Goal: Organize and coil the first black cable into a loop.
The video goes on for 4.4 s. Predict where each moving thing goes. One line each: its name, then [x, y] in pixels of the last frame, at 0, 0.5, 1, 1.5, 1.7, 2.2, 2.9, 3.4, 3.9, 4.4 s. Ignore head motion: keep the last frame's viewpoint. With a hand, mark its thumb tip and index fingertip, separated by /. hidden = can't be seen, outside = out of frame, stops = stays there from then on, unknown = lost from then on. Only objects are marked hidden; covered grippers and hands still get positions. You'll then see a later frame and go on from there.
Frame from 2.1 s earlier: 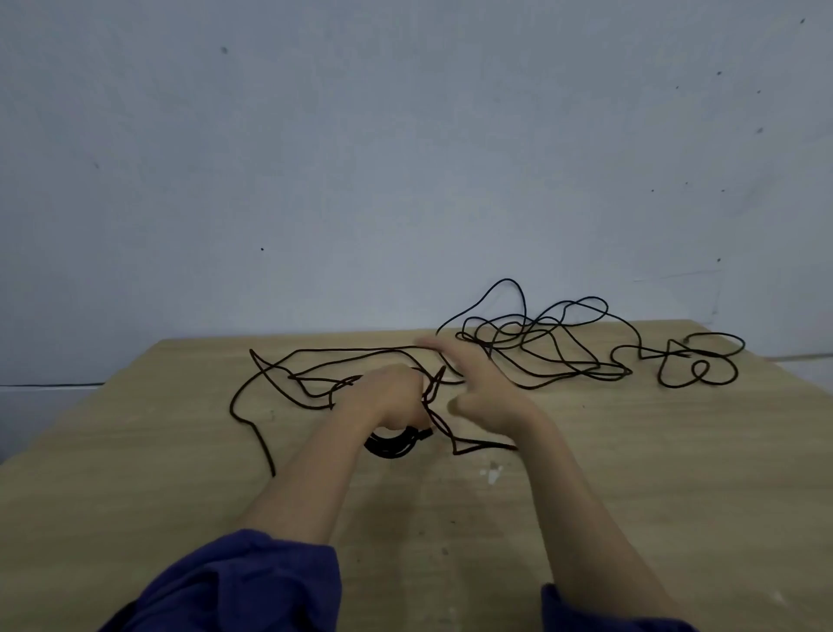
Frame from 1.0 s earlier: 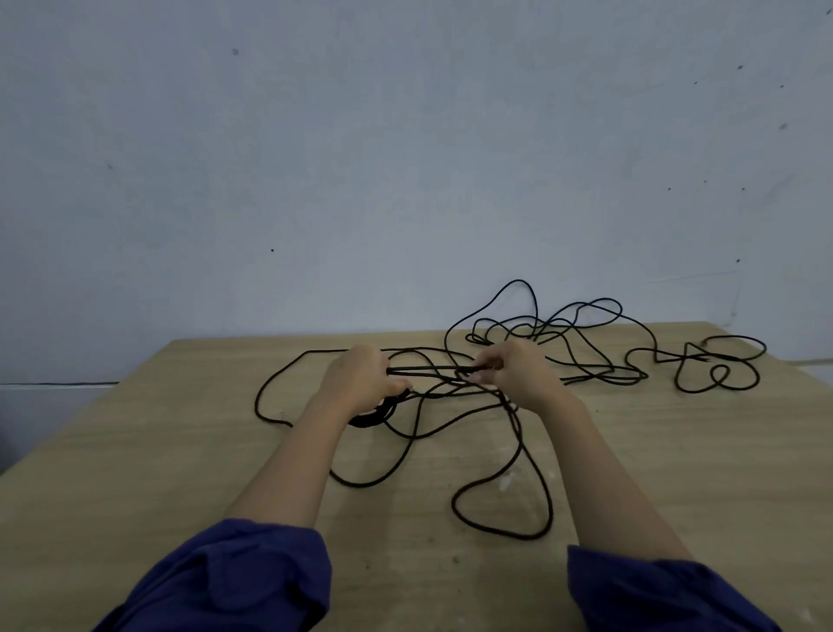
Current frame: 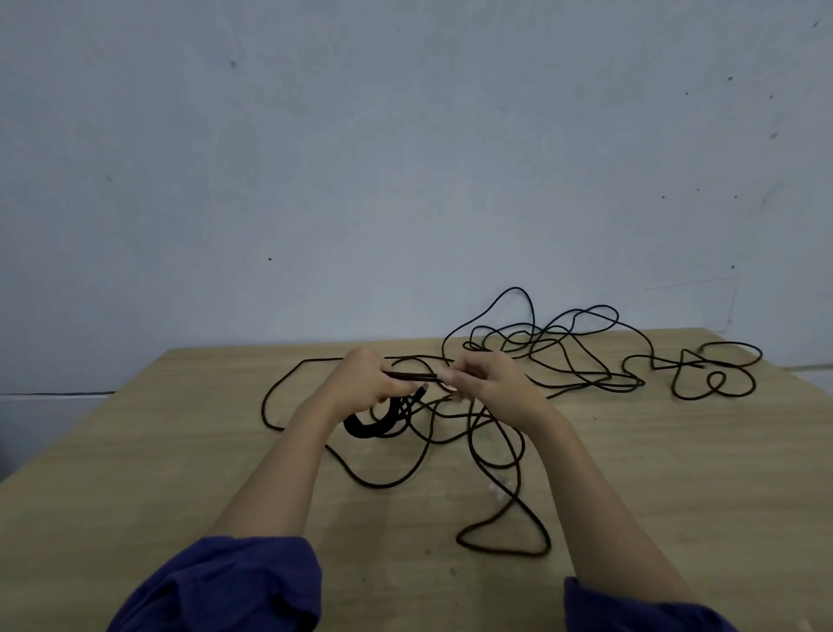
black cable: [401, 407] [393, 391] [387, 388] [398, 376] [418, 384] [434, 403] [465, 356] [510, 382] [507, 384] [500, 376]
left hand: [421, 384]/[401, 394] [390, 335]/[366, 371] [369, 331]/[357, 368] [366, 324]/[360, 344] [406, 332]/[396, 356] [395, 311]/[413, 327] [495, 396]/[499, 413] [395, 408]/[378, 417] [480, 412]/[510, 447] [441, 402]/[493, 433]
right hand: [436, 375]/[445, 386] [433, 362]/[440, 366] [438, 335]/[442, 340] [422, 405]/[421, 417] [442, 342]/[434, 330] [407, 352]/[431, 323] [494, 318]/[488, 307] [556, 360]/[554, 350] [547, 379]/[548, 373] [540, 366]/[543, 356]

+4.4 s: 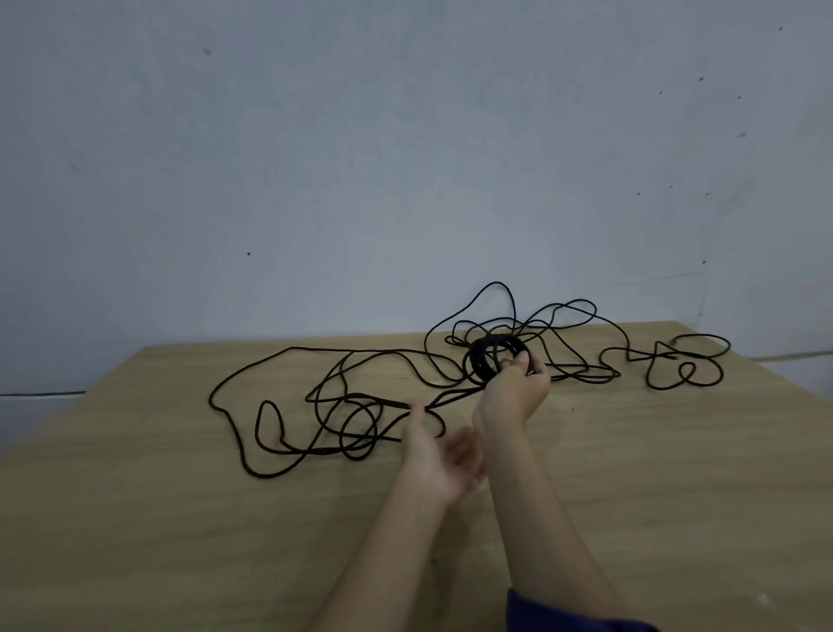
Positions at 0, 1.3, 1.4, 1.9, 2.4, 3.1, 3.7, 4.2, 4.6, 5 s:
black cable: [480, 369] [435, 386] [424, 390] [388, 448] [376, 422] [382, 403] [413, 401] [409, 404] [447, 349] [472, 332]
left hand: [422, 395]/[474, 424] [429, 358]/[433, 390] [411, 373]/[416, 396] [413, 429]/[390, 419] [393, 394]/[375, 392] [387, 336]/[362, 381] [405, 349]/[394, 382] [368, 323]/[367, 326] [431, 375]/[467, 414] [407, 353]/[425, 354]
right hand: [519, 358]/[522, 348] [434, 388]/[429, 377] [419, 401]/[414, 390] [439, 393]/[438, 383] [476, 393]/[469, 385] [427, 381]/[426, 382] [416, 339]/[404, 330] [393, 339]/[409, 373] [480, 296]/[468, 336] [523, 287]/[494, 311]

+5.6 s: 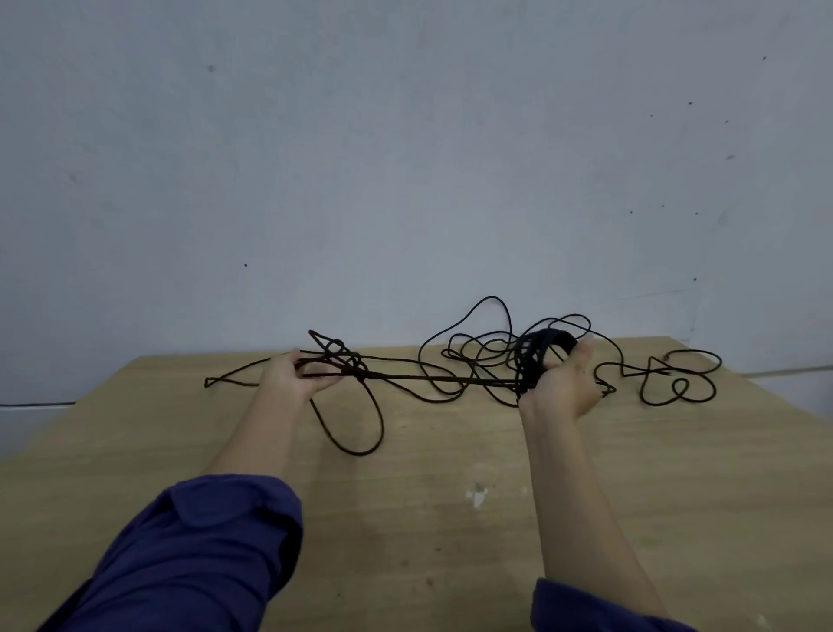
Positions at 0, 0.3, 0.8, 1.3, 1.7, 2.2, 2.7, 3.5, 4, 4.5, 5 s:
black cable: [528, 365] [526, 386] [492, 389] [456, 406] [437, 427] [359, 414] [370, 424] [327, 369] [355, 426] [338, 421] [335, 412]
left hand: [310, 349]/[319, 349] [300, 345]/[299, 370] [450, 402]/[462, 411] [436, 371]/[456, 383] [435, 387]/[425, 407] [371, 384]/[344, 381] [399, 382]/[367, 398] [328, 324]/[315, 337] [372, 380]/[361, 399] [347, 372]/[339, 394] [329, 360]/[326, 382]
right hand: [585, 333]/[555, 359] [584, 362]/[549, 382] [549, 357]/[513, 385] [489, 364]/[469, 403] [456, 362]/[450, 409] [480, 383]/[483, 375] [460, 413]/[474, 363] [448, 404]/[451, 426] [549, 455]/[528, 419] [440, 416]/[437, 420] [464, 432]/[459, 432]

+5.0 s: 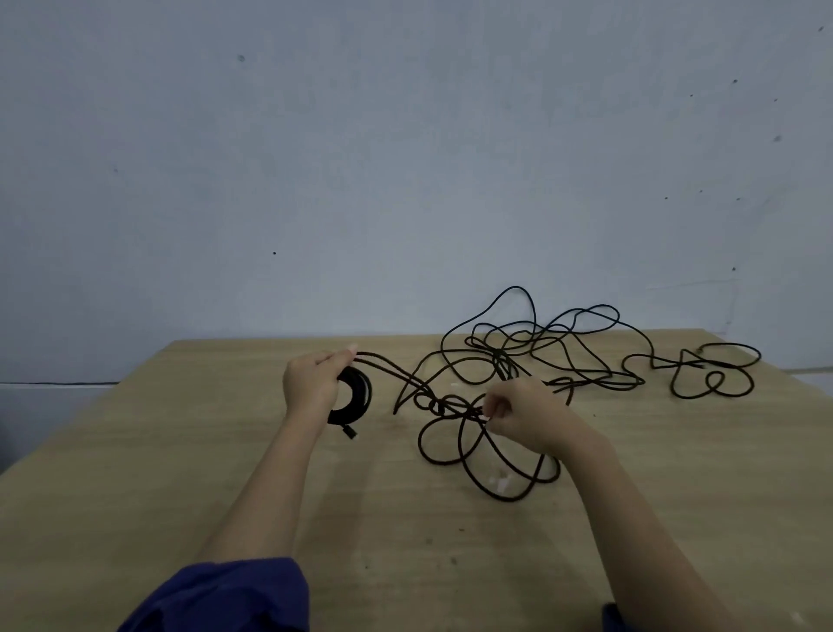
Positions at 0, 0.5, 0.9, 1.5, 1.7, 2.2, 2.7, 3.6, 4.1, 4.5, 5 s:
black cable: [362, 395] [400, 392] [408, 390] [371, 390] [370, 393] [370, 402] [360, 391] [317, 402] [355, 402] [359, 403] [347, 419]
left hand: [356, 344]/[353, 365] [388, 342]/[382, 359] [398, 342]/[386, 353] [360, 349]/[351, 356] [361, 352]/[348, 361] [361, 364]/[348, 377] [351, 352]/[334, 363] [312, 356]/[298, 373] [355, 353]/[343, 372] [353, 351]/[344, 371] [344, 368]/[330, 380]
right hand: [488, 418]/[483, 418] [422, 402]/[424, 411] [412, 402]/[428, 394] [447, 445]/[448, 432] [462, 412]/[467, 405] [483, 402]/[482, 418] [484, 436]/[493, 439] [614, 418]/[645, 388] [416, 426]/[420, 436] [430, 394]/[424, 412] [441, 410]/[456, 425]

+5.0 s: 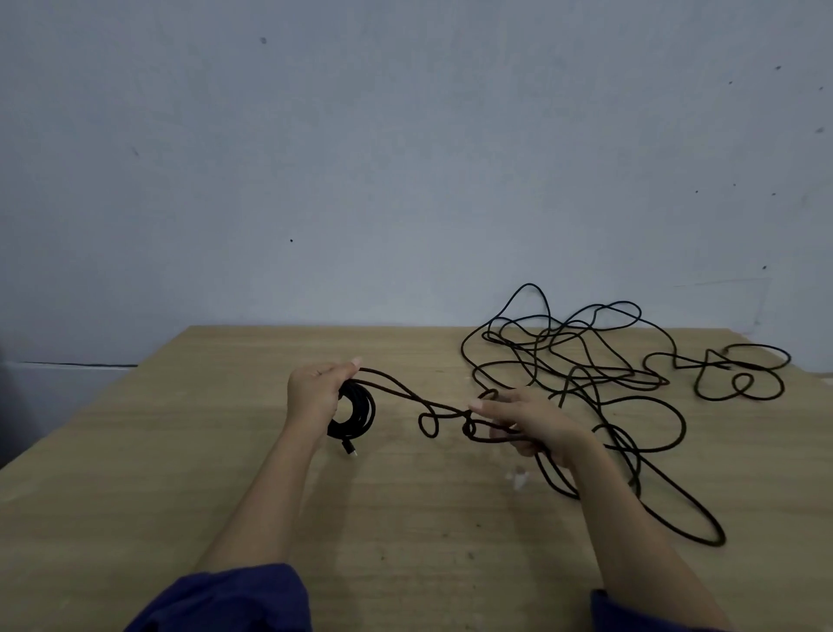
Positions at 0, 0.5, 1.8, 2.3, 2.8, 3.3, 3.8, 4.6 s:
black cable: [364, 409] [355, 413] [359, 395] [400, 394] [366, 397] [416, 407] [391, 379] [449, 367]
left hand: [362, 358]/[348, 370] [355, 362]/[345, 385] [348, 352]/[341, 377] [393, 345]/[383, 374] [369, 349]/[356, 374] [427, 356]/[410, 384] [378, 313]/[384, 349] [426, 319]/[419, 353]
right hand: [462, 404]/[475, 419] [505, 390]/[495, 384] [587, 398]/[569, 376] [486, 392]/[466, 362] [565, 420]/[566, 408] [428, 405]/[422, 360] [457, 371]/[468, 387] [442, 292]/[461, 328]

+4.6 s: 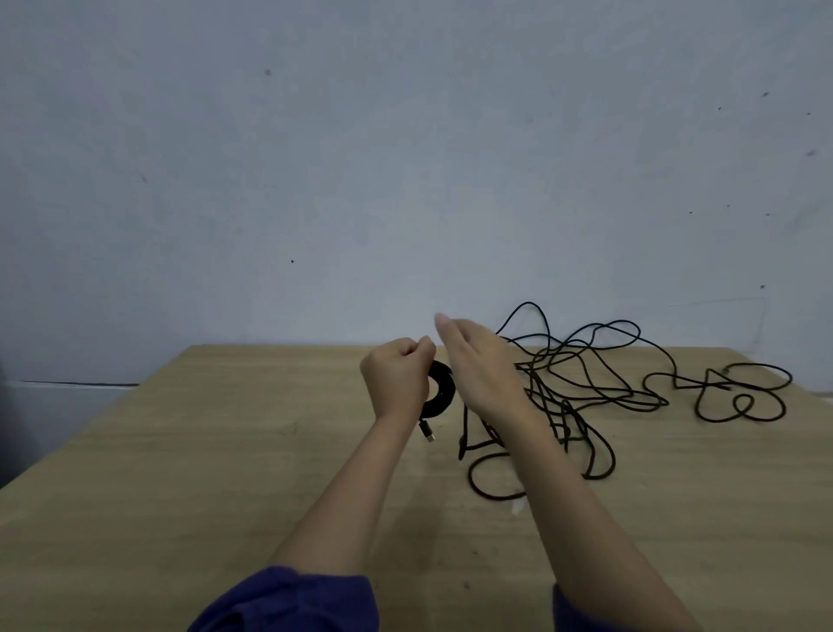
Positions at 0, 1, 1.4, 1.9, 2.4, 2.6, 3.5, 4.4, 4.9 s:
black cable: [444, 390] [522, 332] [530, 336] [563, 360] [623, 346] [641, 356] [573, 378] [554, 380] [545, 376]
left hand: [422, 341]/[414, 375] [473, 399]/[466, 379] [506, 433]/[489, 409] [440, 384]/[446, 404] [389, 400]/[388, 403] [314, 419]/[322, 363] [449, 412]/[424, 421] [426, 364]/[427, 392] [466, 383]/[496, 383]
right hand: [435, 316]/[455, 352] [559, 298]/[526, 308] [567, 312]/[533, 313] [600, 336]/[565, 339] [668, 325]/[631, 324] [692, 340]/[651, 336] [612, 357]/[580, 368] [595, 364]/[566, 375] [591, 364]/[558, 372]

